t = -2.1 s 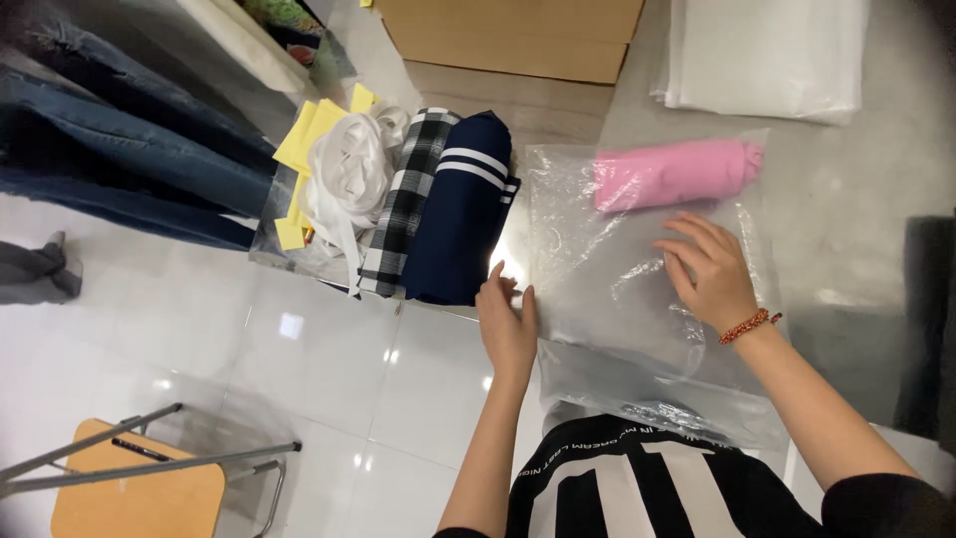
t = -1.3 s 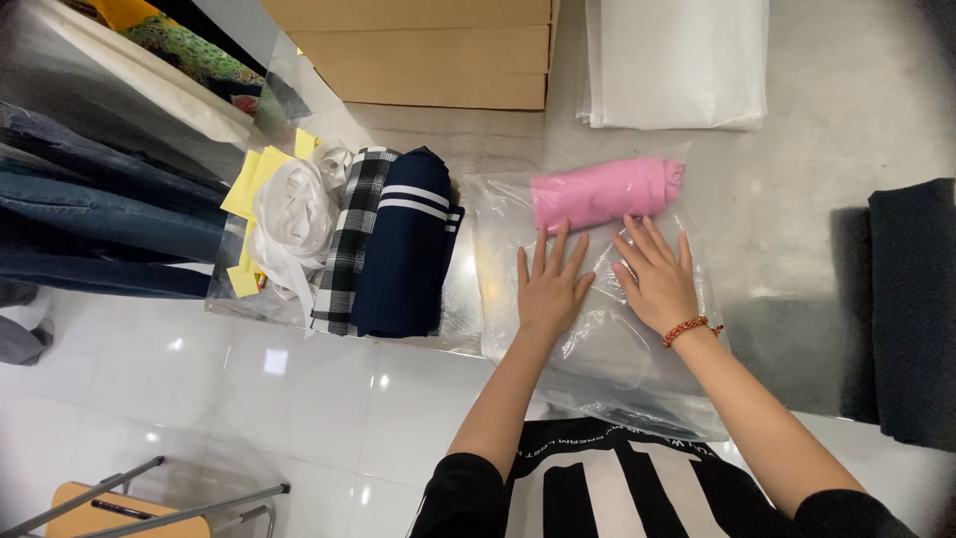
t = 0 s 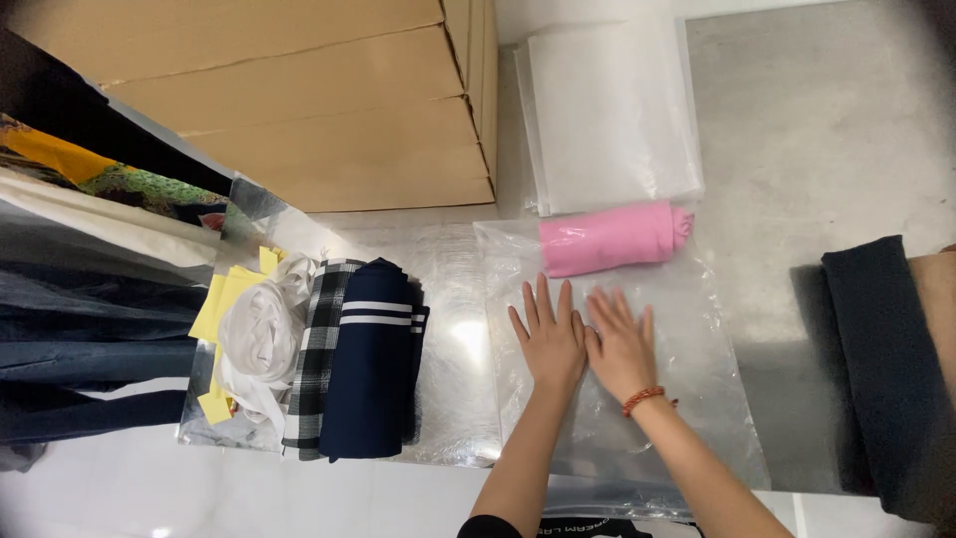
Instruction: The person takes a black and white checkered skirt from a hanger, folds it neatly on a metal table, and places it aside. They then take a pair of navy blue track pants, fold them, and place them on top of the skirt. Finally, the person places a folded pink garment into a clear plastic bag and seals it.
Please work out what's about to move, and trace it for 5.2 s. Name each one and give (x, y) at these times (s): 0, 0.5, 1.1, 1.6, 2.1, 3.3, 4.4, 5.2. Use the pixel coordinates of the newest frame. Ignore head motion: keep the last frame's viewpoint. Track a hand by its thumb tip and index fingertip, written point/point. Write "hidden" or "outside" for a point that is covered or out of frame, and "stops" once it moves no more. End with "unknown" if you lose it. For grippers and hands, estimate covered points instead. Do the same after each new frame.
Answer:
clear plastic bag with rolled pink garment: (612, 291) (607, 319) (605, 329) (602, 351) (614, 373) (646, 424) (652, 426) (630, 395)
left hand: (577, 314)/(567, 284) (534, 308)/(499, 282) (561, 385)/(546, 351) (535, 439)/(511, 405) (525, 483)/(483, 469) outside outside outside
right hand: (595, 328)/(590, 300) (677, 315)/(690, 287) (679, 392)/(688, 354) (710, 438)/(732, 419) (746, 504)/(762, 494) outside outside (728, 536)/outside

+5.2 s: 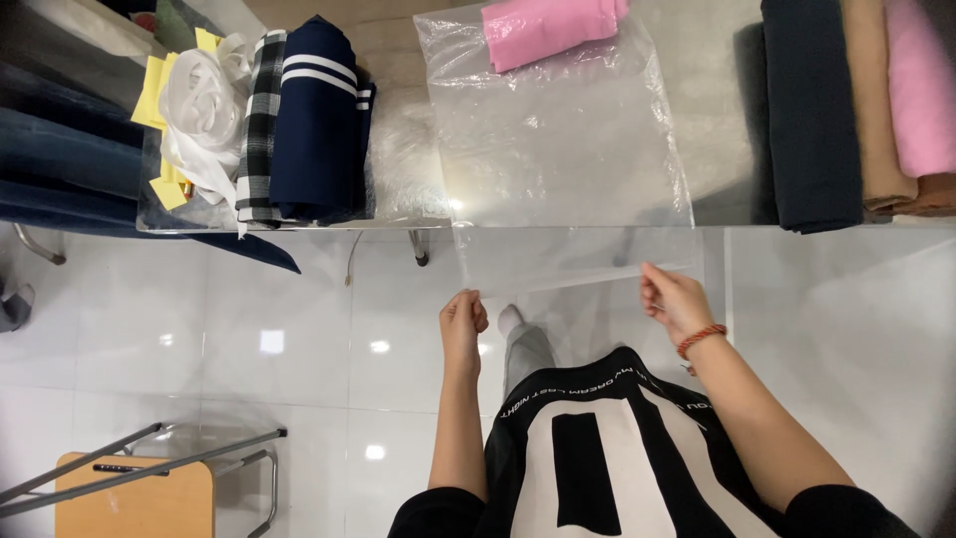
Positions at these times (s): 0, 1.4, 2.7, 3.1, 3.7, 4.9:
clear plastic bag with rolled pink garment: (560, 127) (539, 118) (534, 59) outside (548, 102) (549, 103)
left hand: (477, 293)/(475, 313) (434, 172)/(433, 174) (394, 28)/(401, 49) outside (435, 173)/(427, 194) (532, 126)/(517, 85)
right hand: (643, 263)/(641, 283) (643, 146)/(652, 144) outside/(674, 14) outside (657, 174)/(661, 182) (554, 144)/(552, 118)

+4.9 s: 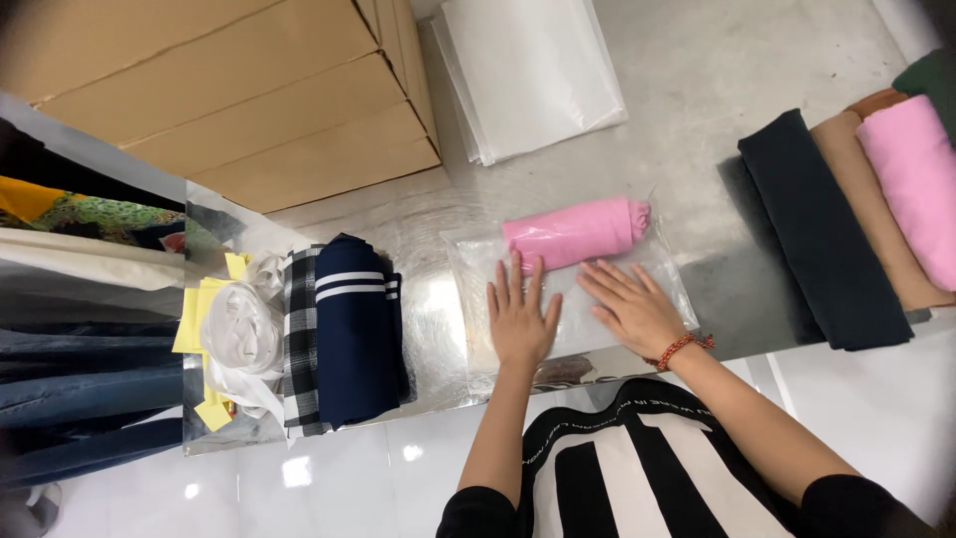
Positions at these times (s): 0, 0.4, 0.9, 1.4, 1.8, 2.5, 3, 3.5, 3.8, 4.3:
clear plastic bag with rolled pink garment: (572, 269) (571, 272) (574, 275) (572, 277) (569, 271) (566, 243) (562, 272) (569, 252) (574, 284) (576, 292)
left hand: (563, 295)/(538, 257) (532, 296)/(492, 267) (504, 297)/(467, 274) (468, 305)/(438, 282) (464, 301)/(460, 299) (455, 268)/(457, 274) (447, 301)/(456, 310) (451, 303)/(456, 298) (466, 338)/(461, 346) (468, 332)/(470, 345)
right hand: (588, 307)/(576, 277) (611, 304)/(602, 271) (648, 298)/(643, 265) (685, 252)/(690, 240) (660, 260)/(669, 252) (672, 219)/(663, 228) (673, 277)/(669, 280) (678, 245)/(685, 255) (679, 298)/(683, 295) (676, 292)/(683, 294)

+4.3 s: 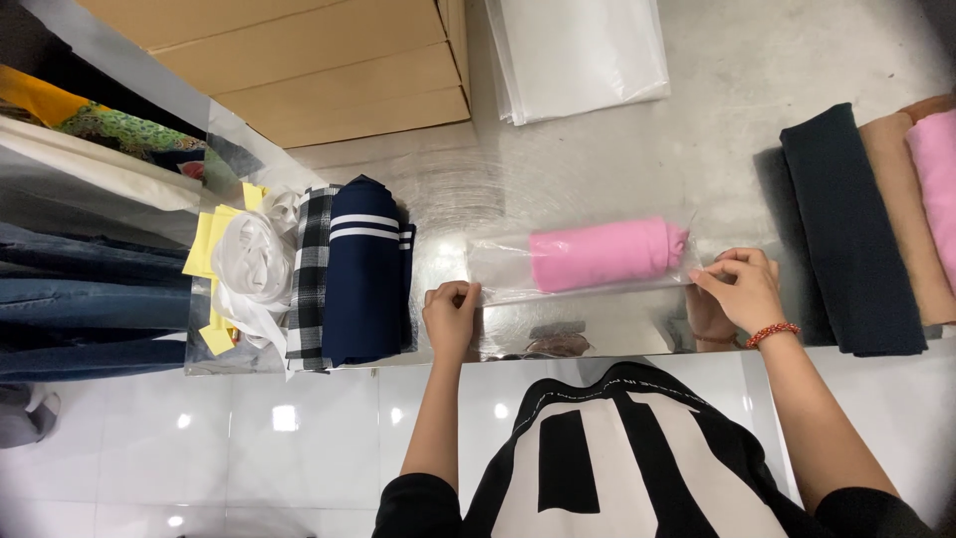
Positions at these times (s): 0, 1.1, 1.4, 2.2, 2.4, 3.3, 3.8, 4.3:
clear plastic bag with rolled pink garment: (590, 259) (579, 262) (579, 260) (579, 264) (582, 264) (767, 226) (779, 248) hidden
left hand: (475, 287)/(475, 300) (534, 272)/(523, 238) (534, 270)/(515, 238) (475, 282)/(447, 268) (477, 276)/(470, 281) (510, 240)/(519, 231) (518, 217)/(511, 191) outside
right hand: (691, 274)/(698, 278) (560, 286)/(551, 242) (558, 285)/(551, 241) (583, 294)/(583, 230) (591, 301)/(598, 238) (753, 261)/(790, 212) (610, 222)/(602, 174) (487, 3)/outside

